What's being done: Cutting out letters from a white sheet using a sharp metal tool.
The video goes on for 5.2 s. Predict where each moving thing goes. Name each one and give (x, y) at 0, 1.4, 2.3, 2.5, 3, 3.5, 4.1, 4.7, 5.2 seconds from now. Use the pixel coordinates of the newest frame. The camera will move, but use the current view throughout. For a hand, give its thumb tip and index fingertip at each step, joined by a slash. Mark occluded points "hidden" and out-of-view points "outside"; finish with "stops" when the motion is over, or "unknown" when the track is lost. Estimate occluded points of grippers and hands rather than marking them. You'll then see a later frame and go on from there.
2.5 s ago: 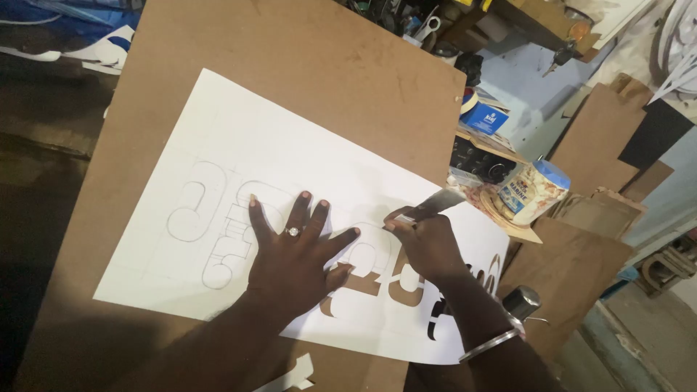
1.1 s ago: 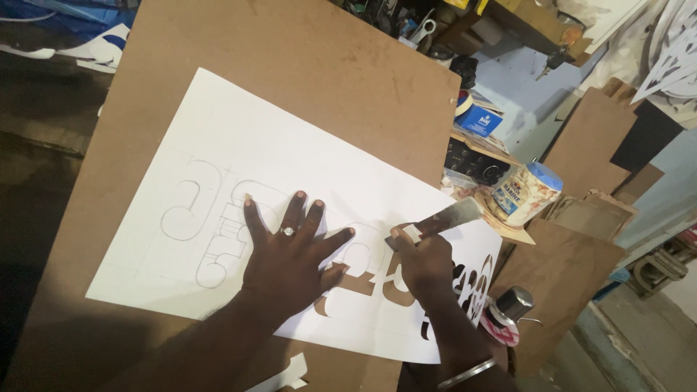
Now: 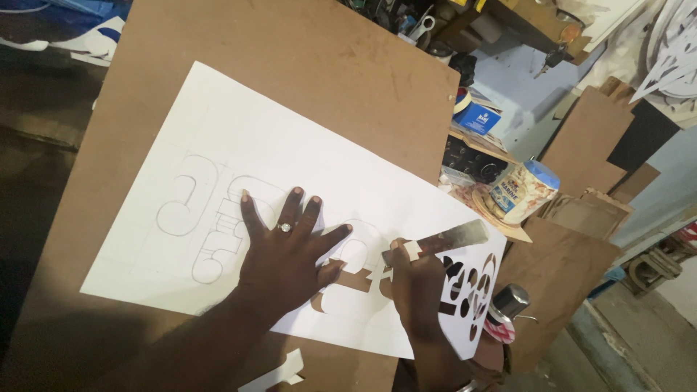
white stencil sheet with lettering: (281, 198) (280, 196) (247, 200) (250, 201) (249, 194) (254, 195) (267, 199) (272, 205) (272, 205)
long metal blade with taped grip: (438, 243) (444, 258) (425, 266) (429, 267) (417, 250) (426, 253) (435, 259) stops
left hand: (343, 267)/(345, 228) (339, 265)/(344, 227) (336, 267)/(339, 223) (337, 268)/(340, 226) (329, 267)/(336, 222) (337, 252)/(334, 234) (367, 244)/(357, 234) (361, 266)/(357, 251) (311, 348)/(305, 316)
right hand: (396, 245)/(393, 247) (398, 249)/(393, 259) (380, 250)/(381, 251) (384, 253)/(379, 253) (358, 250)/(355, 244) (391, 235)/(368, 232) (416, 241)/(392, 227) (410, 238)/(393, 230) (407, 240)/(392, 232)

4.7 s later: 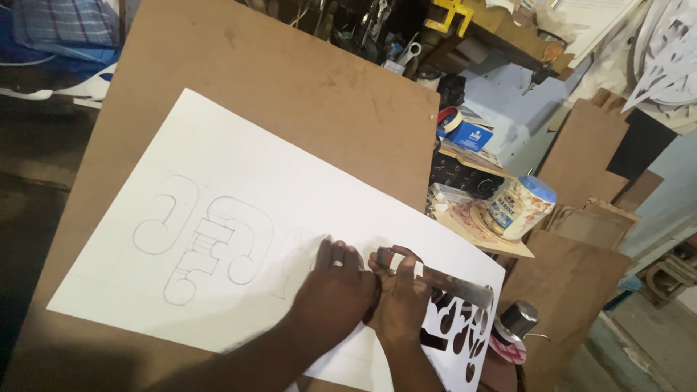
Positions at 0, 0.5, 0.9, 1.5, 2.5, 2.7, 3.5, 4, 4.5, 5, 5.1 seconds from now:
long metal blade with taped grip: (438, 278) (436, 278) (426, 290) (414, 279) (413, 283) (412, 285) (420, 303) (413, 296) (413, 289) stops
left hand: (363, 288)/(358, 273) (316, 377)/(309, 344) (319, 318)/(330, 276) (319, 305)/(328, 275) stops
right hand: (411, 258)/(394, 251) (408, 260)/(394, 252) (384, 276)/(380, 277) (373, 276)/(373, 289) (370, 278)/(368, 293) (370, 278)/(371, 294) (375, 291)/(383, 291) (369, 284)/(369, 291) (371, 281)/(379, 295) (369, 285)/(371, 298) (368, 290)/(373, 295)

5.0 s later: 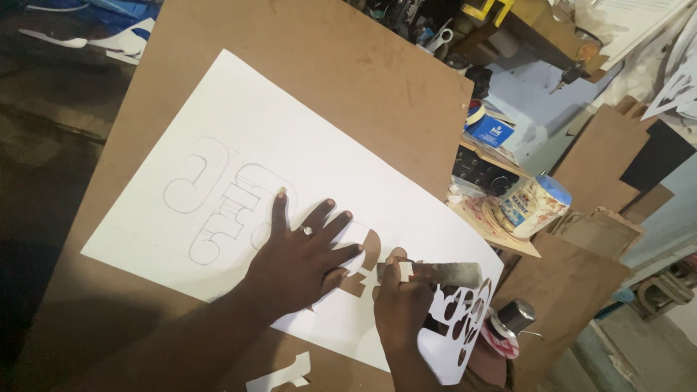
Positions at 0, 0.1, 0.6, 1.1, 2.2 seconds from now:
long metal blade with taped grip: (430, 272) (430, 274) (428, 279) (427, 281) (433, 313)
left hand: (343, 278)/(354, 249) (342, 278)/(354, 249) (342, 277)/(354, 249) (341, 278)/(353, 249) (370, 280)/(369, 278)
right hand: (390, 265)/(388, 277) (387, 269)/(390, 275) (389, 268)/(411, 267) (381, 282)/(385, 279) (390, 286)/(384, 281)

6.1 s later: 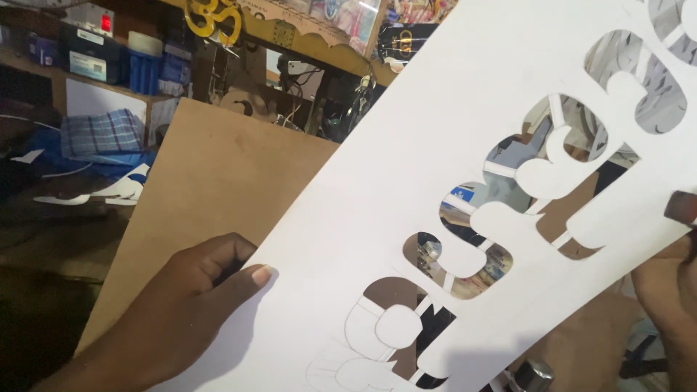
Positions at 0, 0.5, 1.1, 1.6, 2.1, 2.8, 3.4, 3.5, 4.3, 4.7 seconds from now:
white stencil sheet with lettering: (436, 207) (427, 232) (324, 345) (328, 326) stops
long metal blade with taped grip: hidden outside (520, 349) (478, 372) (479, 381) outside outside outside outside outside
left hand: (266, 272)/(252, 287) (257, 299)/(244, 312) (211, 379)/(192, 356) outside/(341, 388) outside/(348, 388) outside/(349, 386) outside/(347, 378) outside/(352, 379) outside/(347, 385) outside/(344, 386)

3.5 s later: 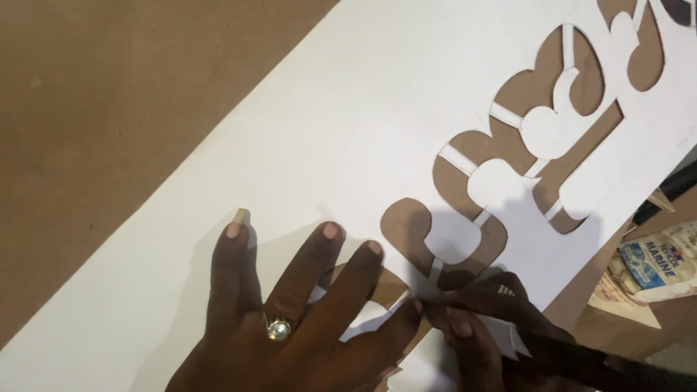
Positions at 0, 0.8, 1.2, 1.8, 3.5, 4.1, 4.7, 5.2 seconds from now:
long metal blade with taped grip: (558, 355) (557, 354) (555, 353) (555, 342) hidden (534, 358) (546, 354) (554, 352)
left hand: (402, 371)/(396, 303) (373, 328)/(378, 298) (383, 336)/(376, 304) (367, 319)/(374, 307) (373, 333)/(369, 296) (381, 343)/(368, 301) (367, 327)/(363, 297) (369, 338)/(362, 294)
right hand: (471, 311)/(459, 299) (466, 310)/(457, 297) (457, 303)/(454, 295) (452, 307)/(453, 296) unknown

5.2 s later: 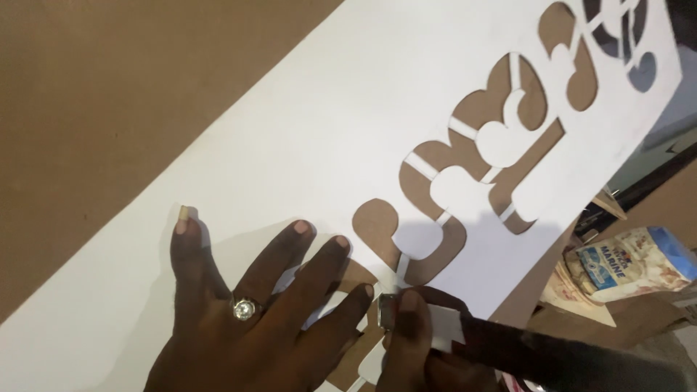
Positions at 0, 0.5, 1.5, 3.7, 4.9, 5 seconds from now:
white stencil sheet with lettering: (343, 196) (338, 199) (334, 204) (362, 268) (352, 335) (350, 340)
long metal blade with taped grip: (523, 352) (505, 360) (534, 335) hidden (486, 296) (487, 303)
left hand: (354, 336)/(349, 294) (357, 355)/(348, 300) (347, 355)/(344, 296) outside/(239, 383) outside/(319, 385) outside/(318, 386)
right hand: (399, 315)/(387, 321) (415, 299)/(417, 307) (402, 298)/(404, 294) unknown

